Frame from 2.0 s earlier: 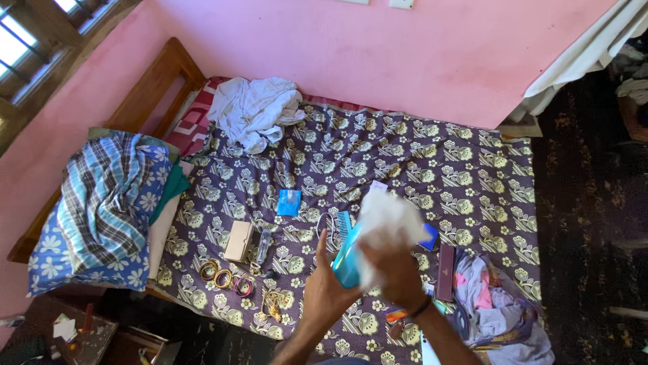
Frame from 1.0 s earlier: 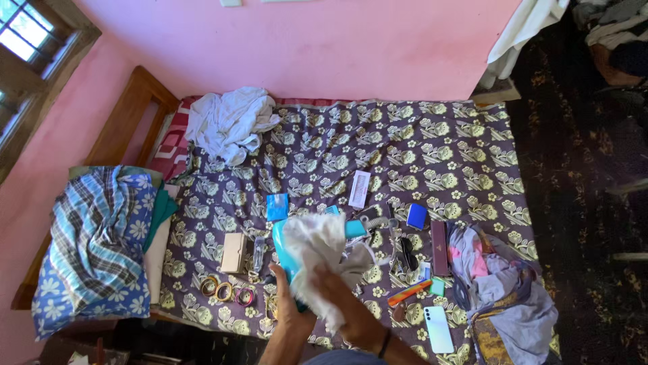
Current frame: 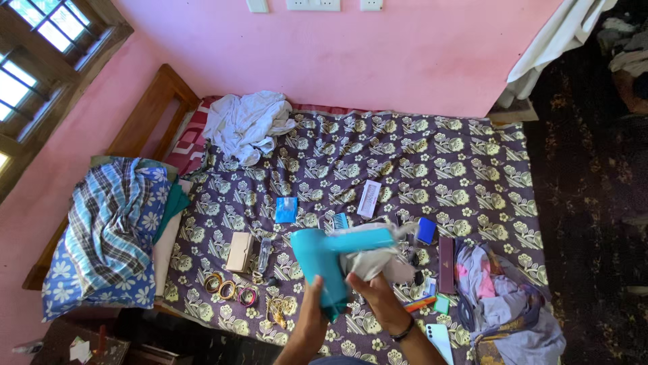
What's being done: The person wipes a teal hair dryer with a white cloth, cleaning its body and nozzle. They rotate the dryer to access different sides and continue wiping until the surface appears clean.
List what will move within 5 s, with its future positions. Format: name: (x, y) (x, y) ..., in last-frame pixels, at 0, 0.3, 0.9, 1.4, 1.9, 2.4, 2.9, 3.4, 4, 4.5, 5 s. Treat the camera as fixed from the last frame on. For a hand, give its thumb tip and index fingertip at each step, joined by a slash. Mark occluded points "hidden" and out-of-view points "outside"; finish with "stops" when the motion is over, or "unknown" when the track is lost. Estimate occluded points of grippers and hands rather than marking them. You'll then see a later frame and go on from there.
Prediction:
teal hair dryer with white cord: (324, 262) (340, 269) (333, 291) (337, 283) (287, 259) (282, 259) (264, 243) (261, 230) (283, 224) (283, 227) (287, 266)
white wiping cloth: (377, 261) (377, 271) (354, 259) (369, 255) (383, 273) (359, 283) (365, 262) (365, 262) (372, 260) (378, 278) (301, 224)
left hand: (316, 282)/(329, 273) (353, 301)/(323, 262) (343, 317)/(321, 264) (339, 319)/(326, 266) (290, 293)/(298, 263) (291, 292)/(297, 259) (263, 252)/(266, 251) (259, 231)/(269, 238) (275, 226)/(284, 234) (280, 236)/(276, 227) (301, 270)/(297, 250)
right hand: (359, 271)/(350, 266) (380, 265)/(365, 254) (367, 301)/(363, 280) (352, 292)/(357, 263) (397, 268)/(393, 258) (379, 273)/(372, 239) (370, 253)/(369, 249) (359, 268)/(362, 259) (353, 265)/(360, 263) (383, 268)/(379, 261) (291, 241)/(294, 214)

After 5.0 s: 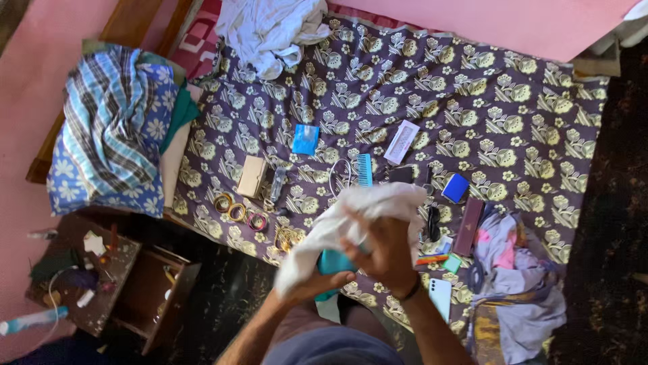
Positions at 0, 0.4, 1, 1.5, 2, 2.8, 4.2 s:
teal hair dryer with white cord: (332, 268) (353, 273) (366, 253) (379, 279) (363, 261) (373, 264) (370, 239)
white wiping cloth: (354, 218) (395, 261) (403, 229) (416, 266) (402, 261) (407, 238) (393, 277)
left hand: (350, 278)/(345, 247) (359, 297)/(346, 251) (375, 294)/(350, 241) (368, 306)/(371, 252) (368, 289)/(354, 239) (382, 300)/(355, 243) (367, 269)/(351, 234)
right hand: (340, 240)/(348, 205) (373, 237)/(355, 234) (430, 242)/(426, 218) (429, 236)/(390, 230) (400, 267)/(389, 229) (401, 250)/(398, 223) (397, 269)/(397, 242)

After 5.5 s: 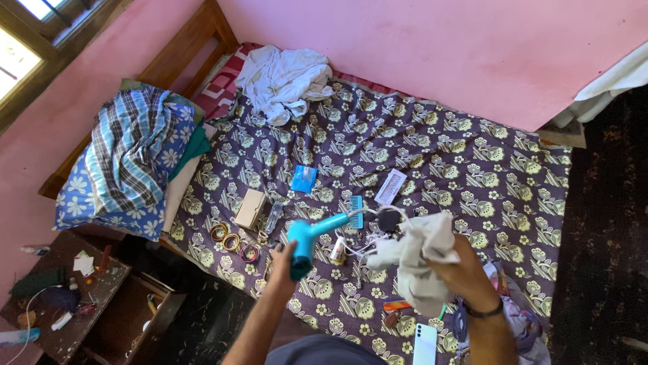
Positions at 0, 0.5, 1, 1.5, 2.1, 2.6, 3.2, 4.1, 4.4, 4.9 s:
teal hair dryer with white cord: (306, 241) (338, 282) (338, 260) (293, 262) (319, 281) (320, 270) (321, 256) (333, 258) (328, 249) (329, 245)
white wiping cloth: (423, 259) (388, 259) (378, 270) (392, 261) (378, 254) (398, 255) (424, 257) (403, 256) (422, 262) (398, 253)
left hand: (293, 244)/(277, 248) (332, 297)/(323, 276) (359, 262)/(362, 237) (369, 267)/(365, 255) (358, 258)/(352, 256) (350, 263)/(350, 256) (297, 233)/(314, 224) (348, 230)/(354, 232) (278, 197)/(287, 196) (372, 242)/(373, 240)
right hand: (427, 259)/(419, 243) (384, 257)/(380, 252) (366, 266)/(364, 256) (382, 263)/(377, 251) (371, 254)/(366, 244) (392, 255)/(399, 225) (423, 254)/(425, 239) (413, 254)/(410, 237) (422, 256)/(422, 242) (401, 256)/(404, 242)

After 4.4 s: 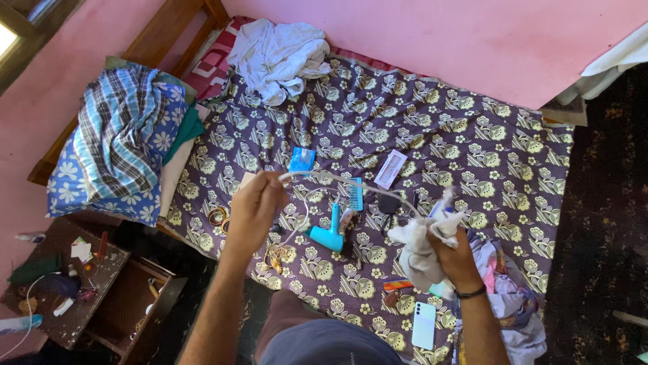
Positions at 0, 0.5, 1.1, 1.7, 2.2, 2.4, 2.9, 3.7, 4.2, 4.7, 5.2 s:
white wiping cloth: (423, 246) (399, 238) (404, 254) (404, 253) (418, 241) (458, 240) (358, 268) (379, 277) (368, 268) (357, 283) (337, 321)
left hand: (275, 183)/(285, 181) (373, 228)/(374, 226) (361, 247)/(353, 225) (364, 259)/(361, 229) (349, 254)/(352, 237) (328, 237)/(343, 237) (356, 251)/(355, 221) (338, 240)/(327, 214) (355, 266)/(357, 246) (362, 284)/(354, 256) (318, 301)/(316, 300)
right hand: (423, 240)/(423, 226) (402, 241)/(405, 226) (410, 242)/(406, 232) (409, 249)/(406, 235) (429, 242)/(427, 234) (420, 252)/(424, 248) (351, 273)/(349, 256) (392, 274)/(388, 262) (371, 266)/(367, 252) (361, 279)/(356, 262) (336, 329)/(331, 307)

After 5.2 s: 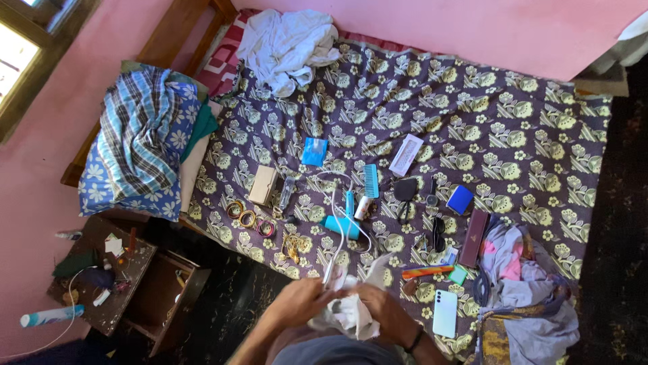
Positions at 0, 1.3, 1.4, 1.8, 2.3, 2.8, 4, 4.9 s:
teal hair dryer with white cord: (342, 224) (257, 218) (263, 219) (251, 212) (247, 213) (245, 213) (244, 219) (282, 240)
white wiping cloth: (348, 309) (331, 223) (347, 216) (309, 226) (301, 241) (324, 243) (300, 252) (345, 253)
left hand: (330, 288)/(328, 287) (237, 205)/(243, 202) (212, 185)/(218, 189) (237, 216)/(236, 217) (209, 237)/(229, 224) (169, 193)/(178, 210) (236, 242)/(239, 236) (250, 230)/(270, 242)
right hand: (347, 317)/(342, 296) (326, 226)/(326, 200) (340, 229)/(341, 201) (299, 242)/(303, 215) (300, 249)/(297, 223) (309, 255)/(318, 224) (287, 267)/(297, 235) (335, 253)/(342, 231)

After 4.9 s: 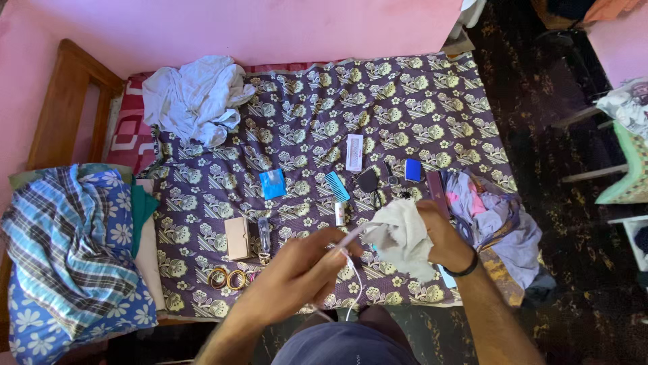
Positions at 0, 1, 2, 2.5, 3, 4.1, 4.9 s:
teal hair dryer with white cord: (373, 246) (365, 197) (373, 174) (369, 175) (339, 172) (399, 199) (383, 195)
white wiping cloth: (403, 237) (440, 260) (390, 220) (395, 212) (429, 187) (418, 160) (410, 190)
left hand: (342, 253)/(355, 258) (317, 221)/(358, 206) (335, 214)/(343, 192) (345, 216)/(342, 189) (316, 203)/(317, 178) (429, 220)/(381, 177) (385, 199)/(338, 160)
right hand: (398, 241)/(386, 222) (440, 244)/(418, 252) (377, 208)/(369, 210) (384, 224)/(383, 205) (414, 203)/(403, 183) (420, 174)/(397, 156) (401, 185)/(390, 187)

